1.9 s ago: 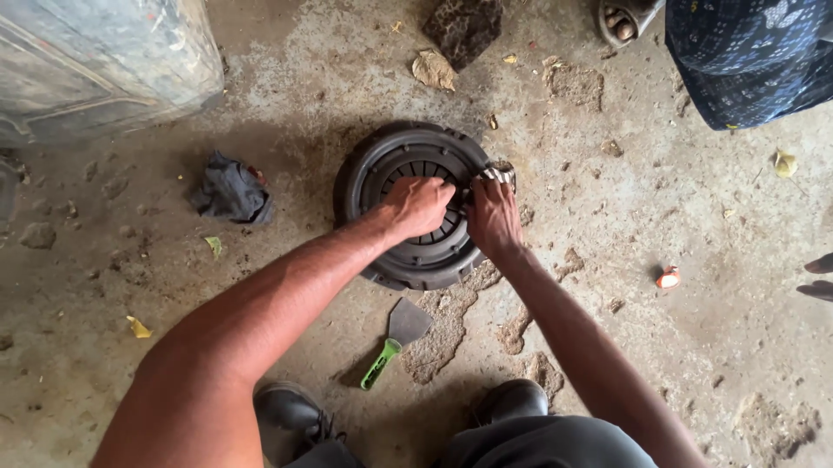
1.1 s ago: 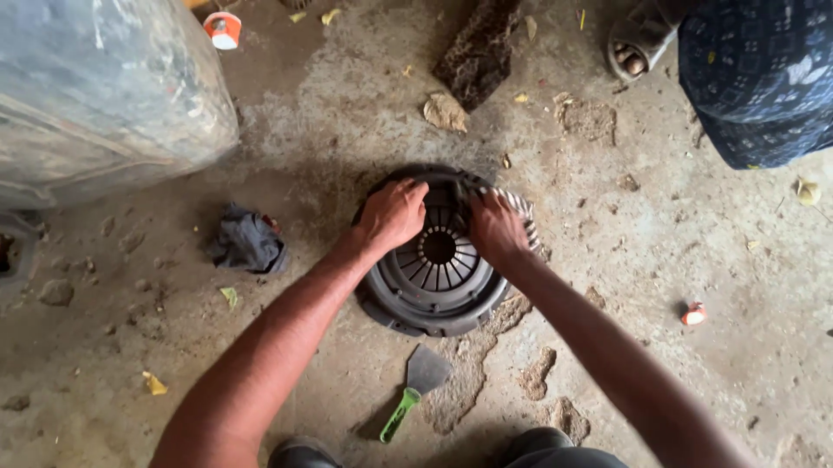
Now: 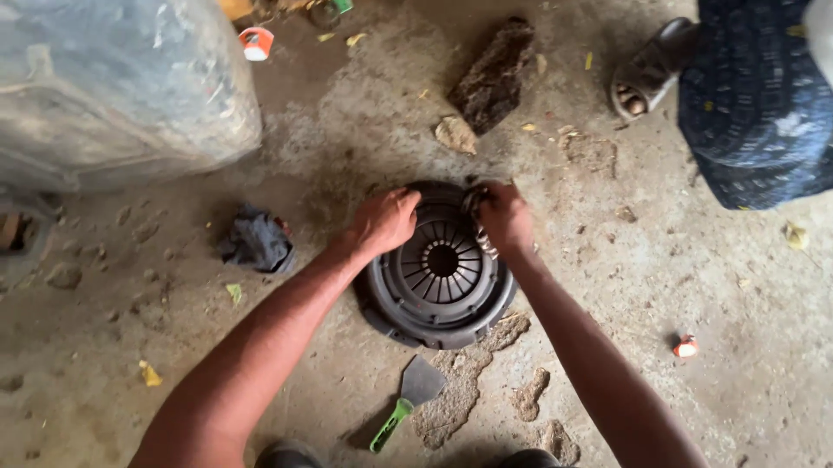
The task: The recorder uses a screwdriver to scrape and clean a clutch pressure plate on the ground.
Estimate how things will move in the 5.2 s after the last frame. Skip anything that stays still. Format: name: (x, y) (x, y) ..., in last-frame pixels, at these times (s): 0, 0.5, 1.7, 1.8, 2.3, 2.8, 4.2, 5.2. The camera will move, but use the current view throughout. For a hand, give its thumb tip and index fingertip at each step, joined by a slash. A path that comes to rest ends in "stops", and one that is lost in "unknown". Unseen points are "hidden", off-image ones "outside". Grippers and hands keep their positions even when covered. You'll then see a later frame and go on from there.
striped brown and white cloth: (479, 218) (522, 229) (505, 208) (496, 209) (473, 205) (483, 196) (433, 245) (431, 238)
right hand: (486, 205)/(482, 187) (463, 229)/(469, 210) (442, 203)/(441, 191) (439, 216)/(434, 204) (434, 229)/(427, 218) (442, 216)/(432, 206) (407, 291)/(398, 289) (402, 287)/(386, 276)

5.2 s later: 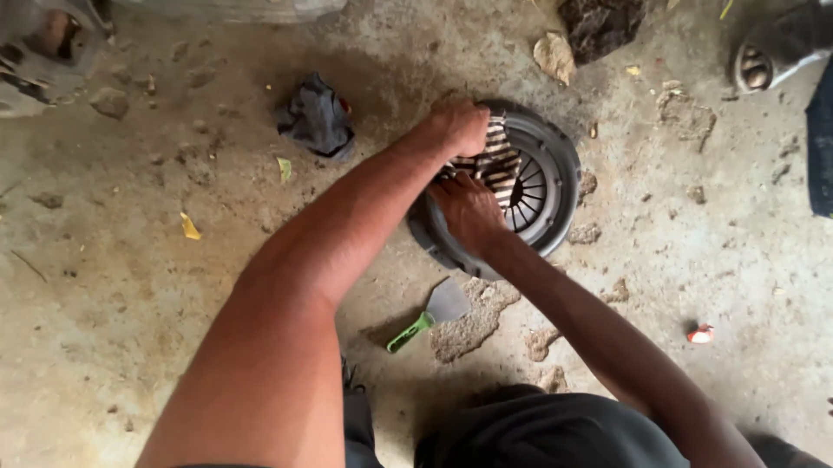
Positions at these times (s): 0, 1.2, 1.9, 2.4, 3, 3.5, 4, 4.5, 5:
striped brown and white cloth: (492, 161) (459, 196) (471, 191) (518, 215) (531, 168) (523, 151) (532, 203) (478, 243) (522, 198)
left hand: (474, 140)/(476, 126) (457, 123)/(463, 109) (466, 114)/(470, 105) (461, 121)/(460, 116) (479, 123)/(485, 117) (461, 125)/(464, 120) (458, 122)/(459, 120) (476, 141)/(480, 136) (458, 133)/(463, 129)
right hand: (447, 206)/(433, 190) (450, 227)/(443, 189) (470, 226)/(466, 201) (542, 210)/(533, 205) (491, 183)/(474, 175) (520, 175)/(499, 150) (543, 208)/(531, 196) (494, 266)/(464, 252) (526, 220)/(514, 206)

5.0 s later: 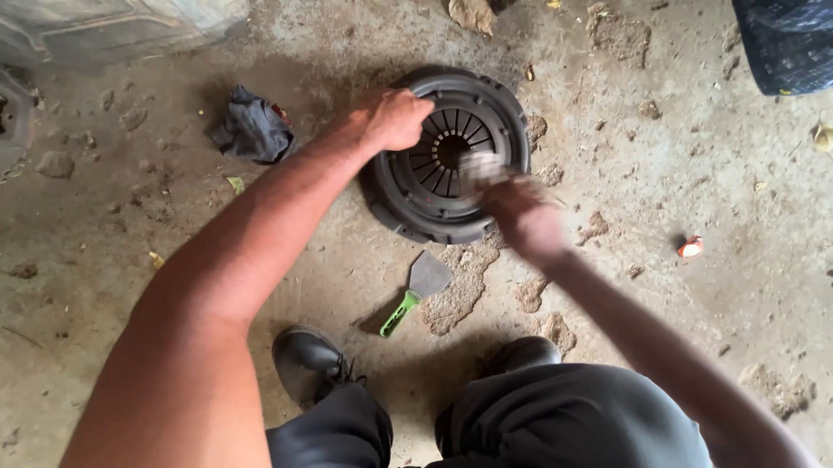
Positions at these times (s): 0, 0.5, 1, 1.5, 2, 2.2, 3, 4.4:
striped brown and white cloth: (484, 175) (383, 176) (459, 216) (431, 141) (422, 118) (404, 97) (472, 53) (504, 84)
left hand: (410, 124)/(416, 118) (422, 126)/(426, 119) (404, 120)/(407, 114) (420, 83)/(419, 74) (389, 101)/(390, 91) (393, 99)/(393, 87) (406, 92)/(412, 74) (421, 91)/(425, 74)
right hand: (493, 197)/(478, 186) (391, 192)/(378, 175) (464, 263)/(431, 250) (433, 190)/(415, 174) (387, 167)/(386, 157) (406, 145)/(395, 138) (484, 87)/(475, 82) (535, 153)/(528, 132)

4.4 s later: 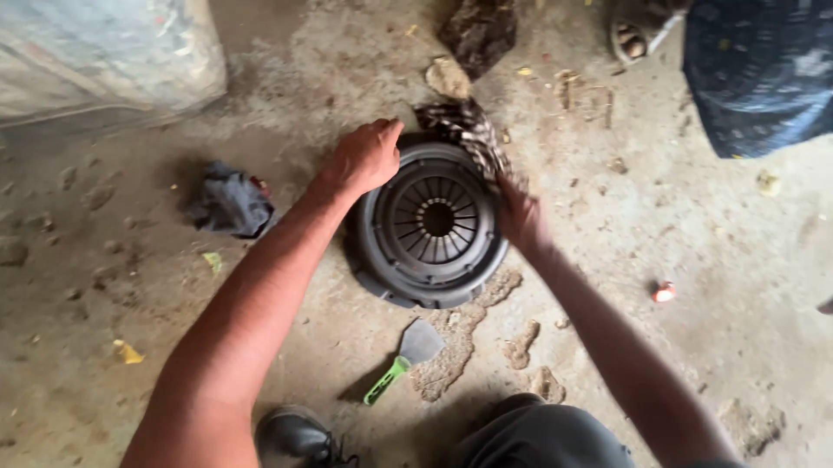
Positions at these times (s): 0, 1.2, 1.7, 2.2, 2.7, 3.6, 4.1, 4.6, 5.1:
striped brown and white cloth: (471, 134) (506, 150) (505, 167) (504, 223) (502, 236) (493, 242) (483, 242) (468, 216) (509, 209)
left hand: (394, 147)/(396, 130) (423, 177)/(431, 164) (429, 177)/(431, 176) (427, 171)/(420, 165) (432, 186)/(441, 178) (424, 186)/(421, 181) (406, 192)/(404, 190) (406, 190)/(411, 186) (362, 185)/(365, 185)
right hand: (506, 195)/(498, 176) (526, 169)/(513, 151) (510, 202)/(494, 188) (500, 252)/(488, 251) (494, 278)/(489, 272) (456, 271)/(446, 264) (437, 263)/(421, 264) (456, 240)/(452, 239) (510, 182)/(499, 178)

